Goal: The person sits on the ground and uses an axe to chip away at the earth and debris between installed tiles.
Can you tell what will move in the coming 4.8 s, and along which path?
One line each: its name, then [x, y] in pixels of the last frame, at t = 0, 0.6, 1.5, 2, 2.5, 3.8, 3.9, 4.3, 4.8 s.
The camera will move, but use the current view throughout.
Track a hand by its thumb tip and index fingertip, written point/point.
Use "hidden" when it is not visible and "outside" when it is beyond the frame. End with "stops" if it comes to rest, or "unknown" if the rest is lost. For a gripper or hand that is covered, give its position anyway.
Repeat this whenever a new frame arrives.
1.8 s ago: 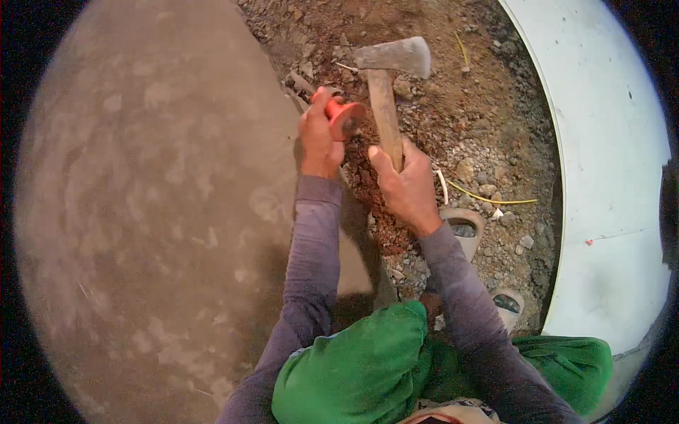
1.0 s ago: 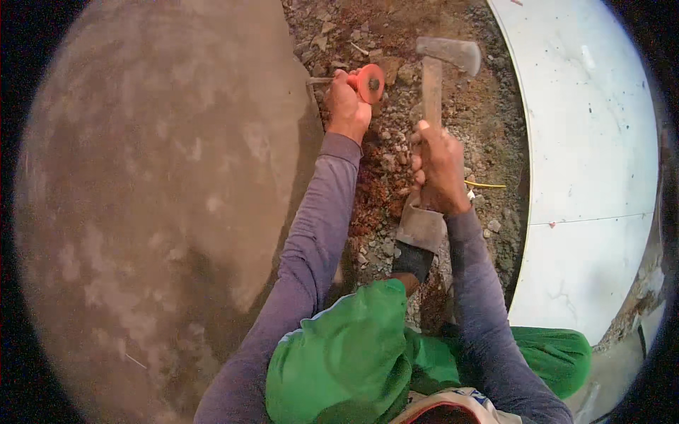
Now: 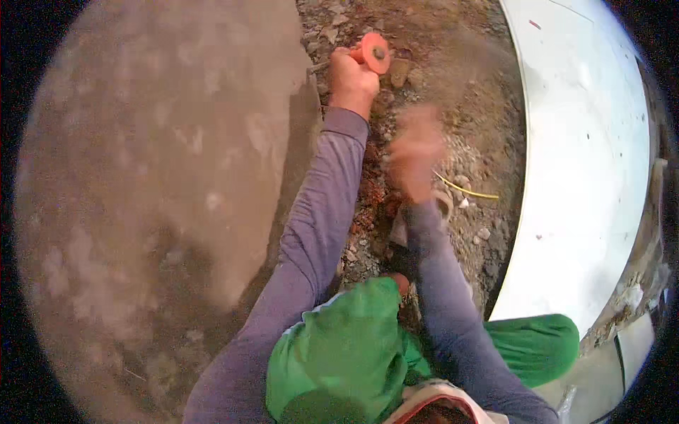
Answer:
axe with wooden handle: [435, 85] [398, 87] [637, 162] [614, 140] [464, 71] [479, 108] stops
chisel with orange-red grip and guard: [355, 55] [355, 53] [357, 40] [361, 45] [328, 75] [419, 109] stops
left hand: [344, 50]/[354, 47] [351, 46]/[358, 42] [352, 34]/[352, 38] [348, 38]/[352, 39] [311, 64]/[321, 55] [345, 37]/[333, 35] [346, 35]/[327, 31] [358, 30]/[342, 23] [347, 45]/[328, 31]
right hand: [410, 114]/[407, 113] [391, 128]/[390, 125] [572, 123]/[541, 97] [535, 110]/[506, 92] [447, 105]/[444, 129] [463, 135]/[458, 151] [461, 134]/[458, 151] [460, 127]/[459, 147] [462, 128]/[459, 148]

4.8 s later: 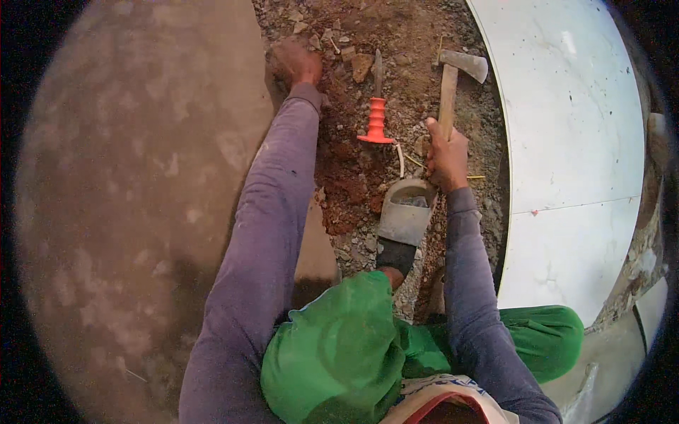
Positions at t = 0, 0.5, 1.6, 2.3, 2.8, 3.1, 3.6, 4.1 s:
axe with wooden handle: [448, 93] [446, 91] [448, 91] [435, 88] [417, 85] [425, 82] [393, 81] [445, 94]
grey concrete chunk: [284, 56] [338, 57] [338, 57] [338, 57] hidden hidden hidden hidden
left hand: [312, 54]/[292, 44] [291, 75]/[285, 73] [296, 81]/[293, 76] [291, 97]/[280, 86] [308, 65]/[295, 53] [390, 52]/[377, 37] [546, 17]/outside [391, 117]/[368, 112]
right hand: [432, 120]/[434, 140] [429, 119]/[431, 138] [431, 118]/[429, 137] [419, 120]/[421, 135] [400, 120]/[400, 123] [408, 115]/[408, 130] [379, 114]/[379, 120] [426, 122]/[428, 136]

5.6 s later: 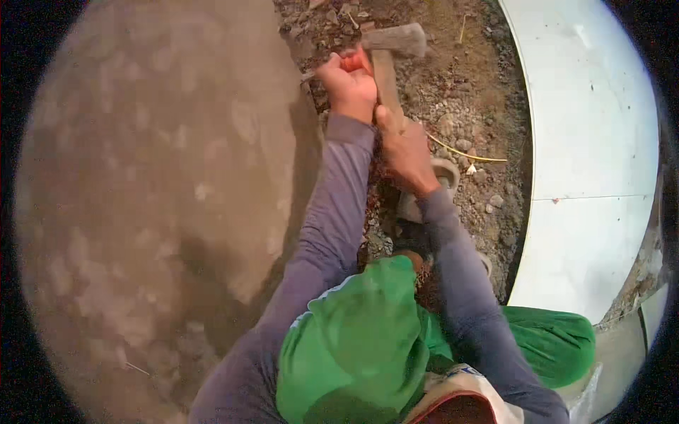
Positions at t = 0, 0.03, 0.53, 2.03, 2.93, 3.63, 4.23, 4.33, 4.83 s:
axe with wooden handle: [385, 78] [384, 75] [387, 80] [370, 100] [461, 67] [433, 80] [504, 61] [502, 57] [407, 63]
chisel with orange-red grip and guard: [346, 64] [345, 62] [339, 58] [317, 65] [337, 64] [341, 73] [342, 66] [341, 61] [336, 54]
left hand: [325, 50]/[336, 51] [326, 51]/[337, 50] [320, 44]/[331, 42] [301, 60]/[310, 56] [325, 57]/[336, 54] [321, 61]/[331, 64] [320, 57]/[333, 61] [317, 53]/[330, 56] [312, 48]/[330, 47]
right hand: [405, 104]/[396, 113] [378, 110]/[381, 118] [385, 114]/[389, 131] [371, 134]/[376, 149] [442, 95]/[435, 120] [420, 116]/[421, 129] [500, 80]/[474, 97] [503, 78]/[476, 93] [405, 100]/[402, 132]

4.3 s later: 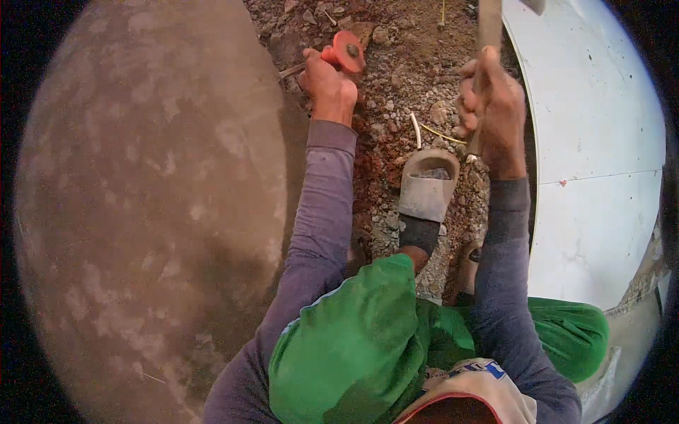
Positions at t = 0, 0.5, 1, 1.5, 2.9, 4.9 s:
axe with wooden handle: [489, 30] [392, 49] [424, 38] [587, 77] [475, 14] [355, 59]
chisel with orange-red grip and guard: [329, 55] [323, 49] [316, 48] [322, 48] [317, 44] [317, 34]
left hand: [305, 50]/[319, 52] [299, 46]/[317, 43] [298, 49]/[315, 42] [296, 46]/[313, 40] [304, 35]/[315, 28] [310, 29]/[317, 26]
right hand: [493, 53]/[468, 73] [395, 88]/[396, 121] [414, 75]/[401, 106] [555, 84]/[501, 73] [466, 55]/[449, 67] [365, 93]/[367, 108]

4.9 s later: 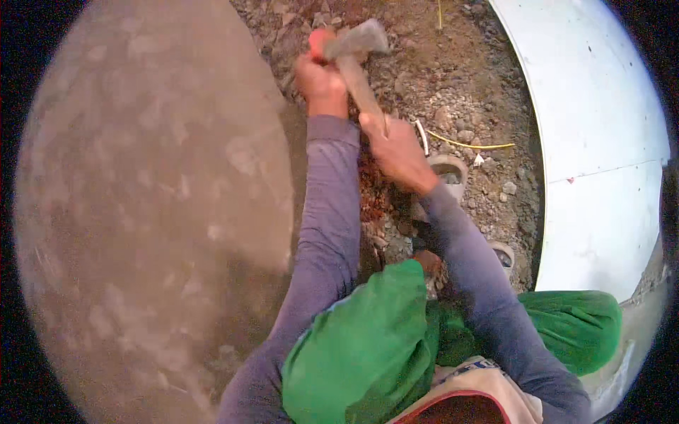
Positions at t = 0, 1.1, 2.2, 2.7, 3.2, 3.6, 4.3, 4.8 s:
axe with wooden handle: [356, 81] [510, 52] [444, 50] [432, 90] [394, 141] [619, 182] [397, 118] [391, 137]
chisel with orange-red grip and guard: [316, 52] [324, 32] [358, 92] [347, 112] [337, 96] [345, 92] [336, 101] [331, 102]
left hand: [309, 47]/[316, 44] [306, 30]/[308, 32] [348, 87]/[353, 83] [343, 108]/[345, 106] [340, 84]/[341, 81] [332, 87]/[335, 87] [327, 87]/[332, 87] [315, 103]/[318, 87]
right hand: [369, 116]/[371, 128] [425, 70]/[414, 75] [434, 78]/[427, 109] [427, 131]/[427, 147] [447, 163]/[435, 155] [543, 150]/[525, 141] [408, 162]/[411, 161] [382, 179]/[396, 178]

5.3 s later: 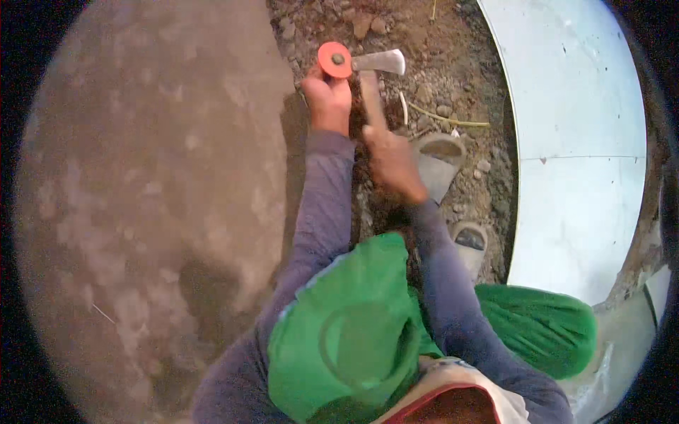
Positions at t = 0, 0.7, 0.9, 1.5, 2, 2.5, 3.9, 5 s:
axe with wooden handle: [370, 95] [383, 85] [441, 54] [461, 48] [379, 63] [387, 63] [364, 71] [383, 130]
chisel with orange-red grip and guard: [323, 70] [316, 76] [335, 74] [331, 59] [320, 53] [336, 54] [323, 48] [345, 101]
left hand: [317, 63]/[322, 56] [312, 60]/[320, 51] [330, 64]/[335, 60] [320, 50]/[323, 53] [323, 41]/[328, 45] [324, 45]/[325, 48] [326, 48]/[329, 44] [332, 94]/[332, 91]
right hand: [366, 143]/[367, 142] [377, 115]/[384, 130] [421, 86]/[424, 96] [464, 70]/[443, 79] [388, 87]/[384, 100] [385, 89]/[384, 99] [391, 105]/[386, 116] [363, 163]/[369, 172]

